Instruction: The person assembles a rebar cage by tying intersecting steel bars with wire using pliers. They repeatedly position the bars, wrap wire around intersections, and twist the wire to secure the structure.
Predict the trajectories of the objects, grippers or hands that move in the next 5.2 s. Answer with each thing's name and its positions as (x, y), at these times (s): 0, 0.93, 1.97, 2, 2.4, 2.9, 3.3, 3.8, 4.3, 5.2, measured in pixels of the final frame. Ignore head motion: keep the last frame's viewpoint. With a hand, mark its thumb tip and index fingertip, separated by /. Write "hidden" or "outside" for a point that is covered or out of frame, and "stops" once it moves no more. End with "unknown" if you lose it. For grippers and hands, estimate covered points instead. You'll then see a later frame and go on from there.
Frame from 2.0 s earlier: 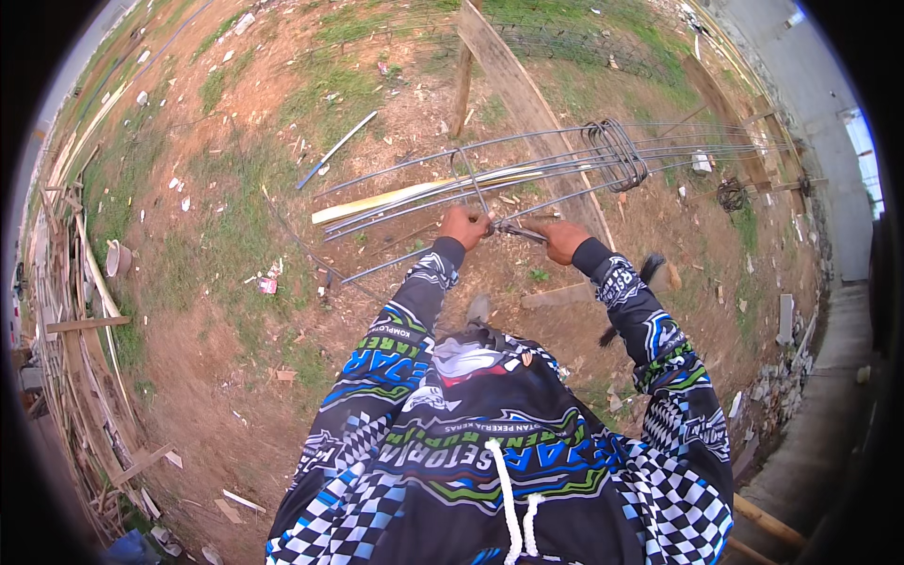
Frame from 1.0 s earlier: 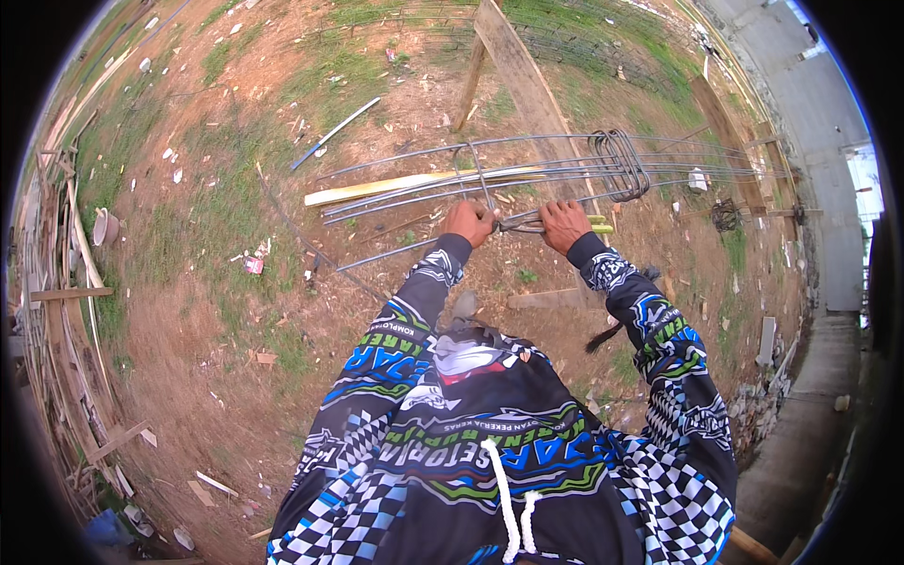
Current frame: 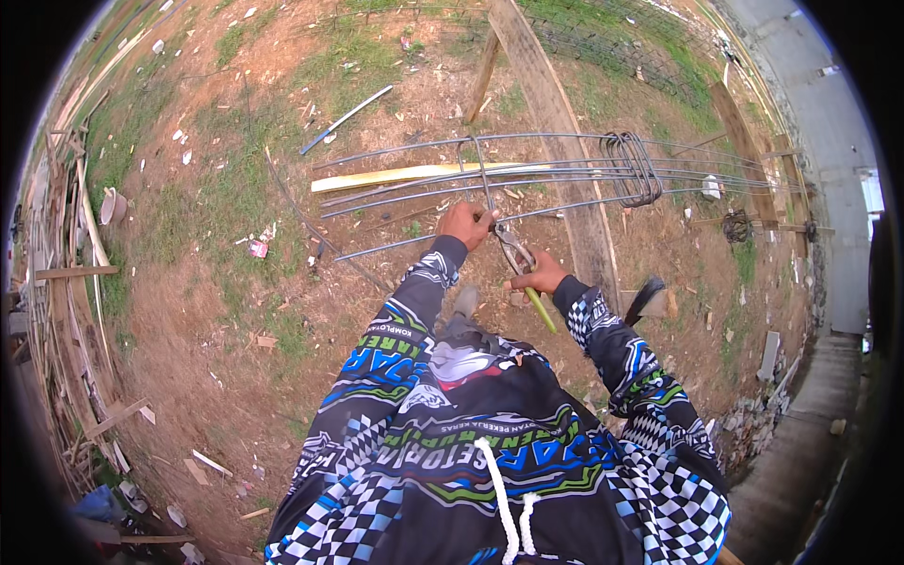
left hand: (496, 213)/(483, 222) (498, 216)/(487, 223) (498, 216)/(487, 226) (499, 216)/(487, 226) (499, 218)/(490, 224) (519, 222)/(531, 227) (509, 210)/(514, 224) (513, 208)/(514, 228) (509, 209)/(511, 225) (501, 243)/(509, 241)
right hand: (509, 278)/(516, 268) (518, 270)/(525, 266) (537, 280)/(550, 259) (542, 280)/(556, 254) (533, 264)/(527, 290) (524, 261)/(524, 286) (545, 283)/(558, 266) (518, 291)/(535, 266) (510, 284)/(525, 264) (499, 294)/(511, 268)

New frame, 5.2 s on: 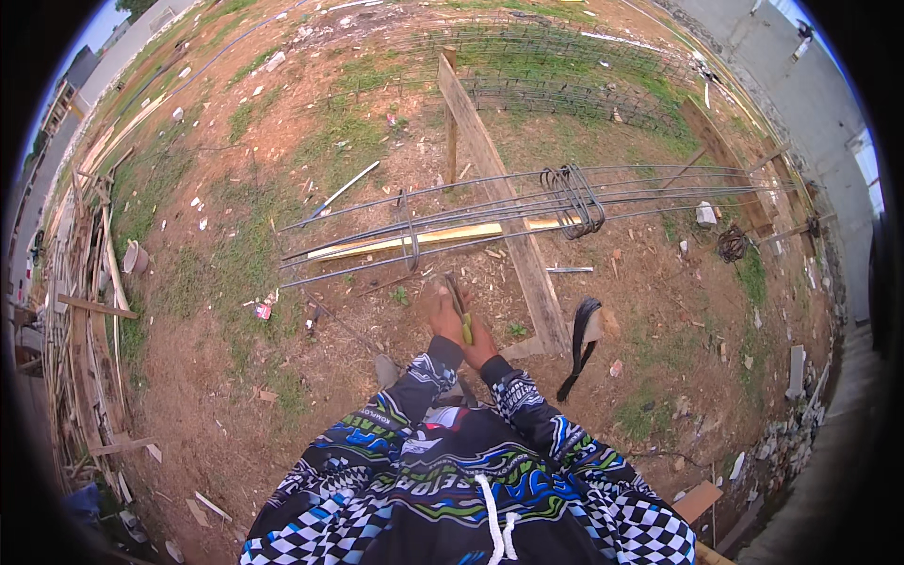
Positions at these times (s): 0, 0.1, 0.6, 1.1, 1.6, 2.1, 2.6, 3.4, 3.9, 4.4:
pliers with yellow-green handles: (460, 308) (469, 308) (484, 300) (511, 297) (565, 289) (518, 261) stops
thin tie wire: hidden hidden (465, 253) (359, 177) (344, 187) (452, 154) (446, 241) (405, 206) stops
left hand: (442, 288)/(455, 288) (456, 292)/(461, 289) (466, 256)/(463, 249) (356, 174)/(360, 181) (335, 180)/(339, 183) (412, 169)/(414, 166) (408, 206)/(405, 204) (397, 220)/(399, 204) (399, 215)/(400, 207) (404, 209)/(403, 216)
right hand: (449, 338)/(462, 314) (454, 340)/(461, 314) (470, 321)/(469, 292) (509, 301)/(522, 280) (555, 281)/(578, 288) (447, 177)/(441, 185) (456, 239)/(465, 245) (411, 211)/(403, 202) (406, 212)/(406, 208) (401, 216)/(411, 210)

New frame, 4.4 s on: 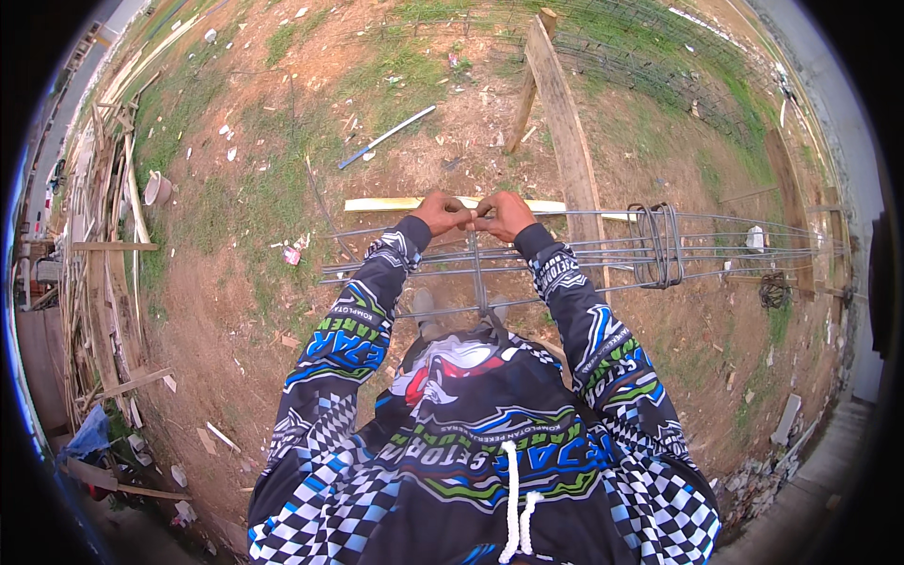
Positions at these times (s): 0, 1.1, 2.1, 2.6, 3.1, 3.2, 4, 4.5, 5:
thin tie wire: (473, 216) (481, 244) (480, 220) (483, 210) (477, 206) (475, 208) (479, 218) (492, 213) (483, 220)
right hand: (469, 227)/(481, 218) (488, 275)/(496, 281) (489, 245)/(495, 241) (497, 209)/(503, 207) (490, 208)/(496, 207) (490, 215)/(493, 216) (480, 240)/(494, 239) (514, 215)/(511, 210) (483, 238)/(482, 237)

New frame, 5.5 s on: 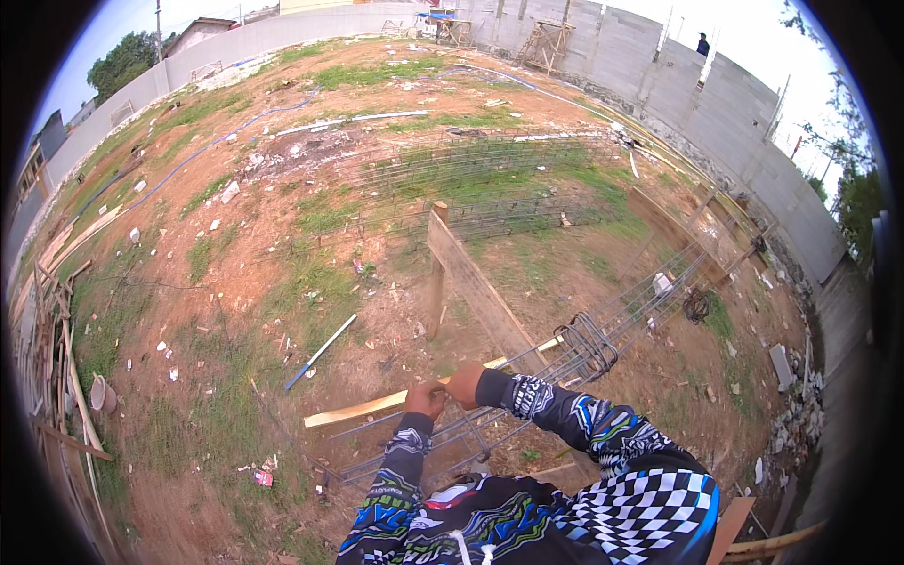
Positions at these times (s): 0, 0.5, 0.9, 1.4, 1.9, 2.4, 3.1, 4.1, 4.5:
pliers with yellow-green handles: (587, 430) (587, 430) (587, 430) (587, 430) (587, 430) (579, 445) (649, 333) (456, 339) (449, 343)
thin tie wire: (445, 391) (423, 373) (427, 375) (452, 371) (454, 396) (447, 390) (446, 389) (433, 391) (431, 394)
left hand: (446, 394)/(443, 388) (441, 393)/(425, 372) (447, 394)/(442, 385) (449, 386)/(440, 382) (447, 374)/(441, 382) (441, 394)/(450, 381) (445, 400)/(442, 391) (436, 399)/(431, 390) (435, 401)/(429, 394)
right hand: (457, 402)/(459, 393) (425, 368)/(426, 359) (422, 381)/(421, 363) (454, 373)/(460, 361) (462, 408)/(469, 410) (585, 430)/(594, 425) (648, 334)/(647, 298) (447, 337)/(442, 322) (444, 338)/(434, 327)

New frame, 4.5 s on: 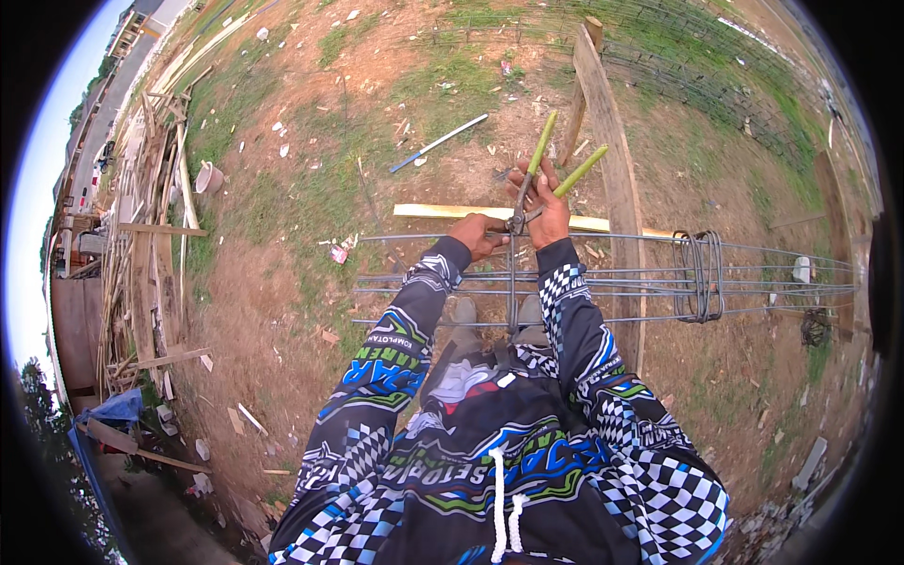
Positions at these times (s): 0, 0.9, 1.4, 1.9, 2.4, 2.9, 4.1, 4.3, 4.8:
pliers with yellow-green handles: (538, 184) (556, 235) (522, 162) (514, 175) (557, 240) (537, 140) (533, 170) (534, 165) (521, 180)
left hand: (506, 241)/(507, 229) (513, 247)/(515, 232) (504, 191)/(485, 135) (564, 134)/(557, 152) (597, 269)/(584, 264) (583, 111)/(554, 116) (569, 128)/(557, 139) (576, 128)/(563, 134) (556, 131)/(546, 145)
right hand: (543, 175)/(540, 157) (565, 216)/(548, 225) (510, 162)/(518, 170) (502, 194)/(528, 171) (541, 231)/(558, 208) (524, 164)/(542, 158) (505, 183)/(520, 173) (503, 172)/(511, 174) (489, 188)/(502, 175)

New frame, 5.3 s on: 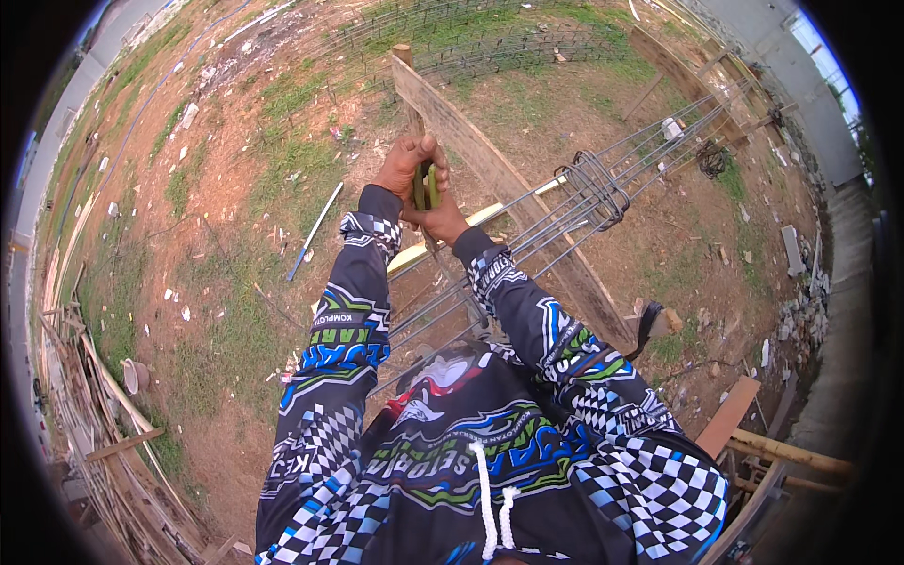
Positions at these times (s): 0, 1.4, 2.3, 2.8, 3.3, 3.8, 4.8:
pliers with yellow-green handles: (425, 191) (592, 370) (643, 503) (680, 392) (692, 290) (678, 295) (621, 193)
thin tie wire: hidden (563, 363) (654, 439) (697, 316) (660, 249) (631, 205) (645, 189)
left hand: (427, 138)/(441, 161) (558, 384)/(566, 376) (644, 440)/(639, 435) (697, 315)/(692, 319) (665, 252)/(654, 249) (675, 301)/(674, 292) (634, 180)/(631, 181)
right hand: (396, 216)/(401, 197) (603, 367)/(594, 351) (660, 507)/(654, 494) (646, 450)/(643, 453) (694, 304)/(692, 299) (635, 200)/(627, 198) (638, 219)/(613, 200)

